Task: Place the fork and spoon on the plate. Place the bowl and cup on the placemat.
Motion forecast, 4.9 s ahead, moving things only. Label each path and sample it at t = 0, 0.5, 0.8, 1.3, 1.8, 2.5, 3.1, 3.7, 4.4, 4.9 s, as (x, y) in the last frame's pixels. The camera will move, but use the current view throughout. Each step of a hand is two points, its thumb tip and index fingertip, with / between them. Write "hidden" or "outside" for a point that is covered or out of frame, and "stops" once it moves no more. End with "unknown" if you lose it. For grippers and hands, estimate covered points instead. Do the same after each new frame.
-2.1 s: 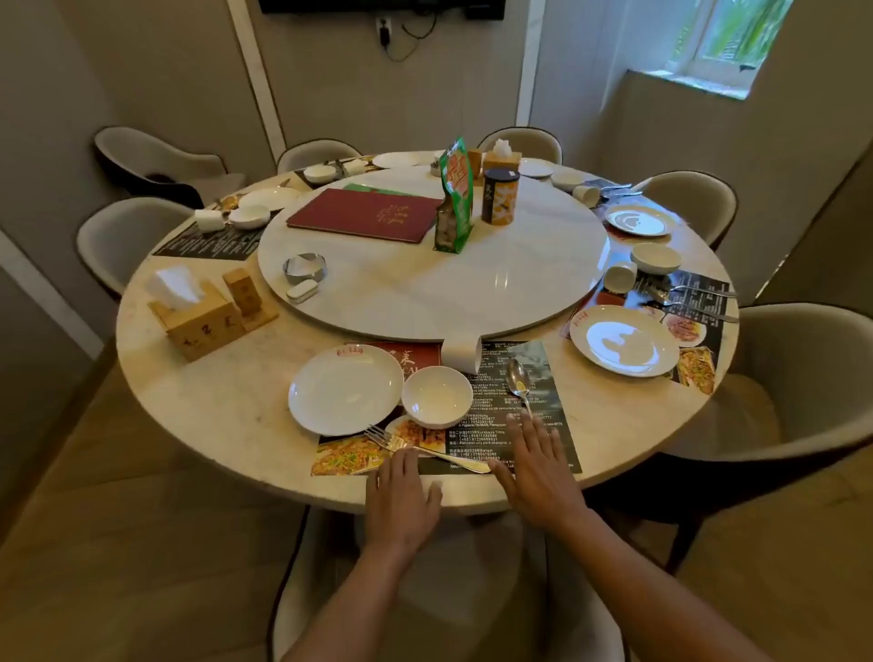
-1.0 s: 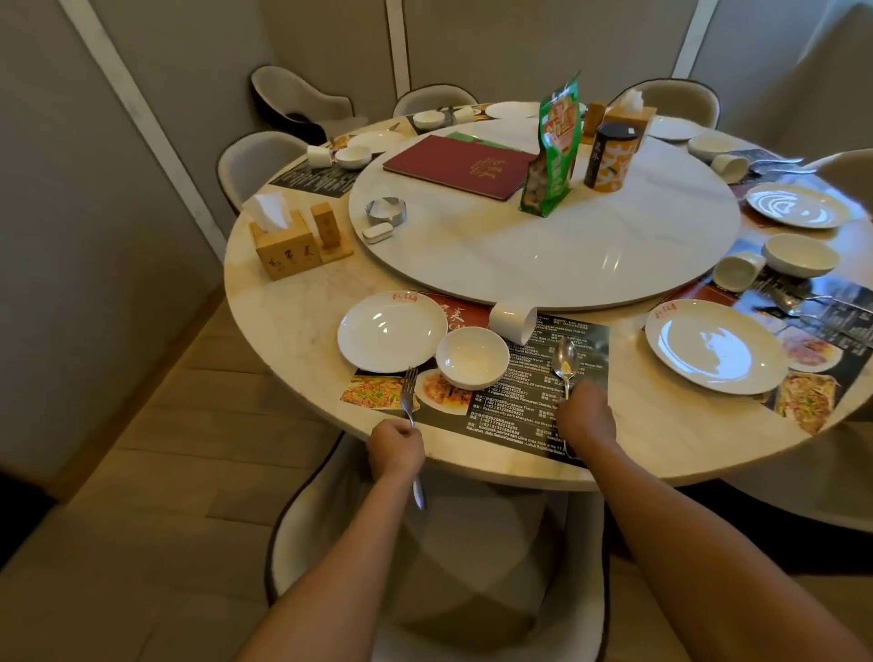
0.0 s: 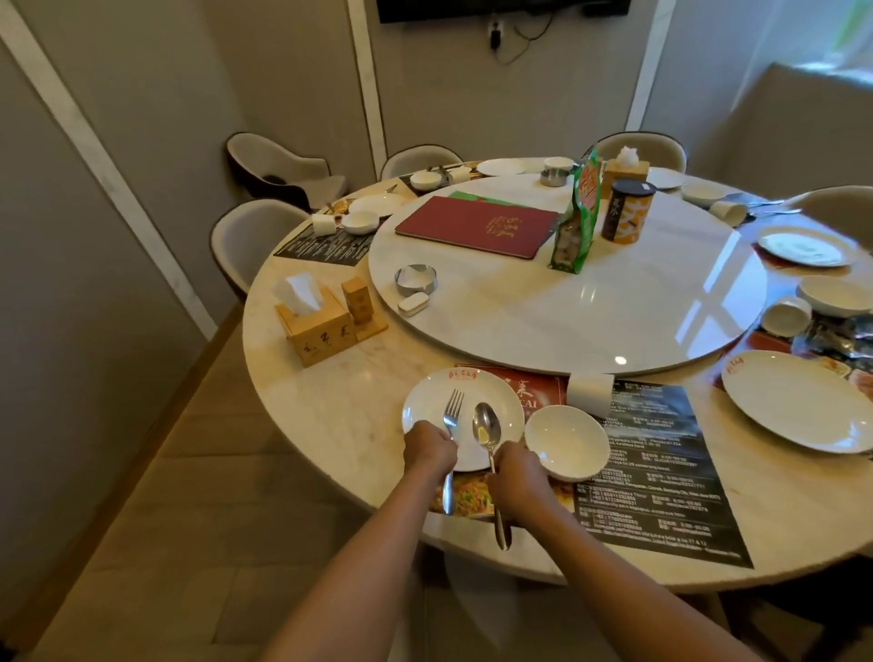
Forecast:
silver spoon: (494, 467) (472, 442) (469, 438) (478, 442) stops
small white bowl: (566, 442) (566, 442) (566, 442) (566, 442) (564, 442) (633, 474) (649, 459) stops
small white cup: (589, 394) (589, 394) (589, 394) (589, 394) (589, 394) (589, 394) (589, 394) (590, 391) (651, 383) (652, 389)
left hand: (455, 443)/(453, 445) (447, 439)/(442, 431) (450, 439)/(446, 432) (474, 426)/(469, 412) (546, 466)/(538, 405) (631, 512)/(601, 440) (636, 498)/(586, 440) (605, 502)/(572, 456) stops
right hand: (494, 472)/(492, 467) (473, 447)/(473, 441) (467, 442)/(470, 434) (471, 439)/(478, 414) (564, 481)/(609, 432) (643, 520)/(666, 452) (679, 501)/(687, 442) (603, 411)/(617, 365) (654, 399)/(646, 353) (660, 395)/(667, 362)

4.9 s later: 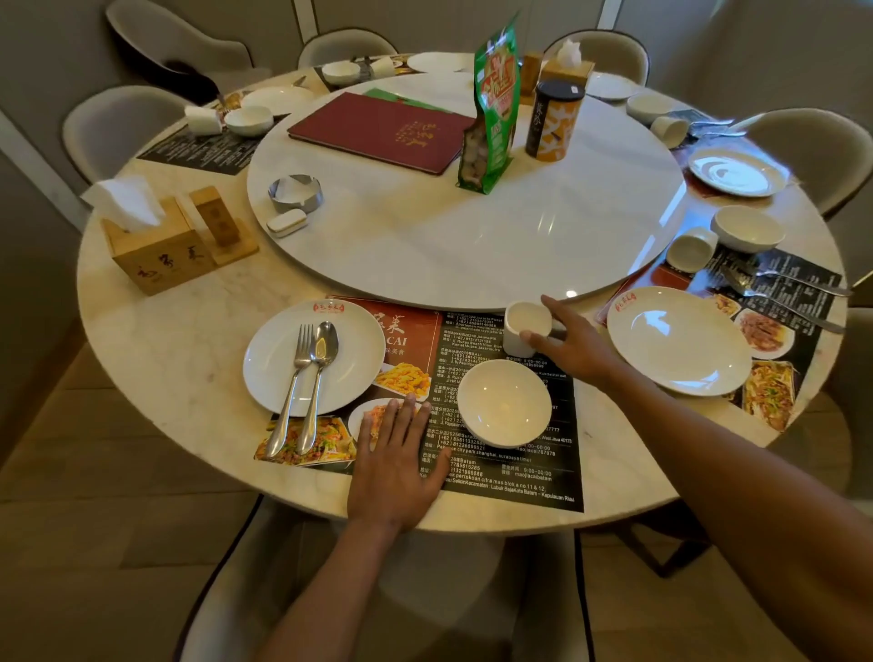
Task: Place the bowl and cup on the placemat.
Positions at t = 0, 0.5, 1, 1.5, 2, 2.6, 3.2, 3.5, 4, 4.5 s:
white plate with red logo: (314, 356) (314, 356) (314, 356) (314, 356) (318, 358) (360, 377) (374, 387) (379, 378) (374, 380) (391, 380)
left hand: (446, 448)/(424, 401) (446, 448)/(424, 399) (446, 450)/(424, 400) (339, 438)/(349, 409) (253, 375)/(252, 344) (298, 382)/(301, 346) (317, 412)/(301, 374) (319, 397)/(306, 363) (316, 401)/(303, 364) (400, 307)/(405, 262)
right hand: (526, 335)/(544, 297) (510, 355)/(519, 314) (487, 358)/(512, 309) (349, 393)/(368, 340) (353, 387)/(374, 353) (390, 413)/(415, 373) (401, 437)/(432, 392) (403, 426)/(439, 389) (391, 432)/(426, 391) (499, 346)/(540, 300)

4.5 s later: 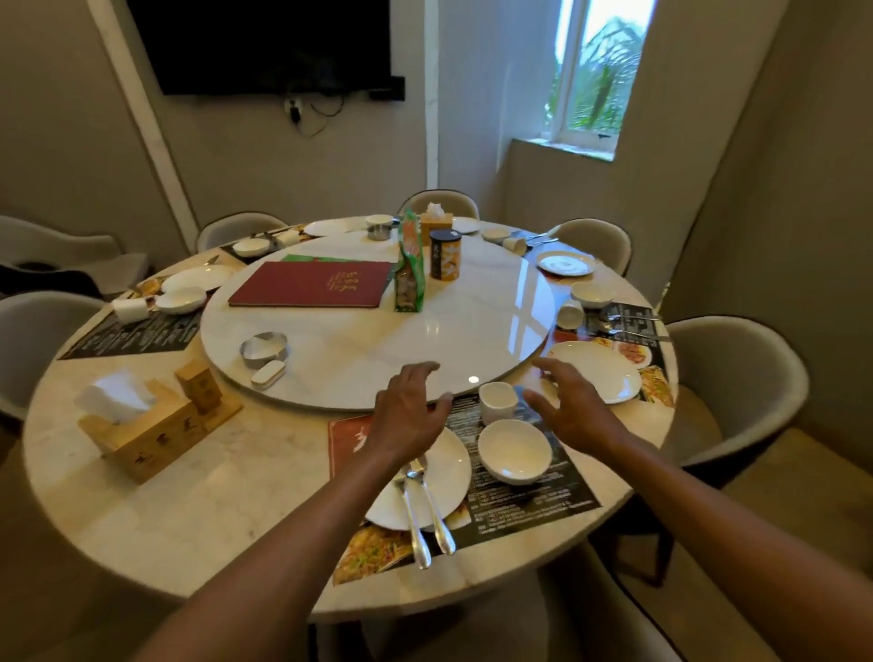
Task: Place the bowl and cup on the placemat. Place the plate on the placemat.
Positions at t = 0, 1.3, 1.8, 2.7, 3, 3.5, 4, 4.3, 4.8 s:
silver fork: (630, 318) (630, 318) (630, 318) (630, 318) (630, 318) (632, 312) (623, 323) (628, 324) (625, 344)
silver spoon: (628, 332) (628, 332) (628, 332) (628, 332) (628, 332) (628, 332) (628, 327) (655, 328) (628, 364)
left hand: (449, 390)/(437, 362) (810, 421)/(784, 393) (763, 349)/(743, 334) (729, 338)/(709, 331) (707, 338)/(687, 334) (646, 324)/(630, 330) (633, 331)/(631, 335) (649, 330)/(652, 327) (626, 360)/(625, 368)
right hand: (524, 392)/(532, 359) (872, 417)/(861, 391) (801, 333)/(789, 319) (738, 313)/(717, 302) (714, 315)/(692, 307) (672, 307)/(652, 303) (642, 309)/(629, 309) (640, 317)/(646, 315) (635, 339)/(630, 330)

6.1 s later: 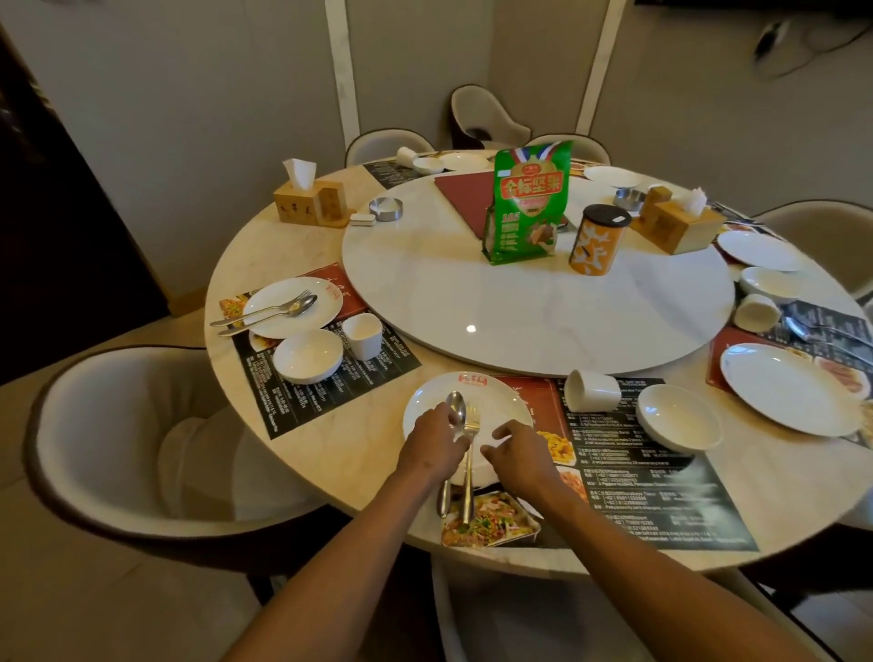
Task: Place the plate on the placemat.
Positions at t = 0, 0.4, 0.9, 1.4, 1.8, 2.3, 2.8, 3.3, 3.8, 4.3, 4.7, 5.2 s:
small white bowl: (678, 418) (678, 418) (680, 418) (674, 432) (640, 458) stops
small white cup: (592, 392) (592, 392) (592, 392) (592, 392) (592, 392) (592, 392) (582, 390) (615, 384) (619, 389) stops
left hand: (471, 434)/(459, 420) (630, 441)/(619, 425) (698, 436)/(652, 392) (695, 470)/(657, 404) (656, 504)/(618, 429) (627, 495)/(573, 436) (612, 493)/(563, 441) (614, 493)/(568, 440) (615, 494)/(570, 441) (618, 494)/(566, 443) (567, 462)/(552, 446) (412, 428)/(398, 403)
right hand: (484, 445)/(494, 433) (650, 444)/(656, 440) (720, 438)/(733, 396) (706, 467)/(696, 405) (670, 504)/(660, 428) (659, 467)/(662, 403) (581, 407)/(570, 362) (624, 403)/(616, 364) (631, 409)/(622, 367) (632, 412)/(625, 362) (607, 424)/(596, 401) (514, 449)/(525, 408)

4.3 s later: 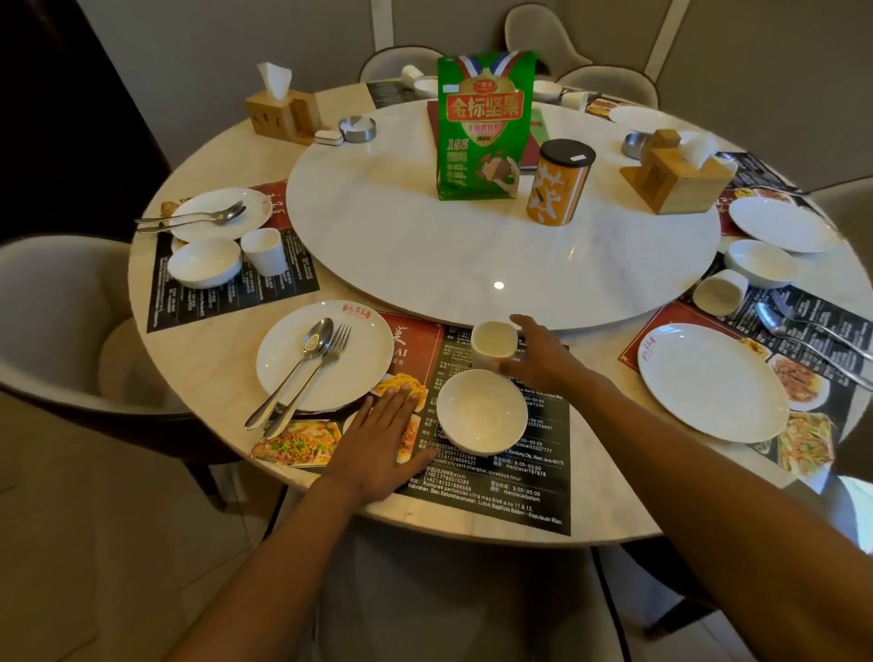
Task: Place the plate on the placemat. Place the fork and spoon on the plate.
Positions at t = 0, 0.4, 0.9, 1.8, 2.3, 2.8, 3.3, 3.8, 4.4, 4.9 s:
white plate with red logo: (325, 355) (325, 355) (327, 355) (362, 380) (367, 384) (368, 384) (367, 383) (360, 380) stops
left hand: (435, 446)/(415, 388) (361, 398)/(361, 381) (258, 343)/(259, 318) (301, 374)/(306, 344) (306, 389)/(306, 353) (305, 385)/(305, 350) (309, 389)/(314, 356) (436, 412)/(446, 365) outside outside
right hand: (491, 369)/(511, 317) (410, 367)/(411, 342) (350, 382)/(382, 345) (381, 412)/(413, 380) (381, 434)/(413, 394) (377, 432)/(412, 395) (370, 437)/(405, 398) (479, 427)/(514, 396) outside outside

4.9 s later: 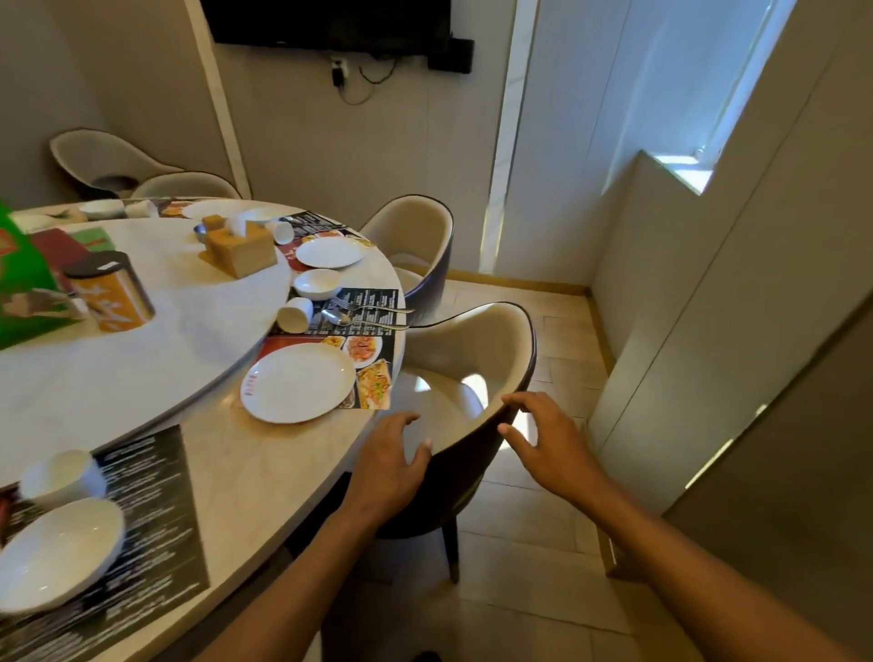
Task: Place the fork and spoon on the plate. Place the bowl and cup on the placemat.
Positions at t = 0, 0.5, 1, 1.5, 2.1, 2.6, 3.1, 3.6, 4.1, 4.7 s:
silver spoon: (359, 322) (359, 322) (359, 322) (359, 322) (362, 319) (361, 332) (334, 372) stops
silver fork: (370, 307) (370, 307) (370, 307) (370, 307) (375, 300) (371, 312) (352, 330) (331, 371) stops
left hand: (430, 438)/(418, 409) (463, 364)/(453, 349) (467, 347)/(450, 341) (407, 322)/(388, 323) (370, 318)/(354, 321) (364, 333)/(362, 333) (333, 363)/(330, 383) (330, 377)/(317, 396) (320, 361)/(312, 372) (344, 281)/(321, 290)
right hand: (499, 424)/(501, 396) (509, 346)/(509, 329) (495, 321)/(483, 310) (437, 310)/(423, 299) (403, 296)/(394, 295) (374, 306)/(378, 304) (354, 324)/(351, 319) (331, 368)/(317, 364) (335, 355)/(328, 352) (354, 270)/(341, 262)

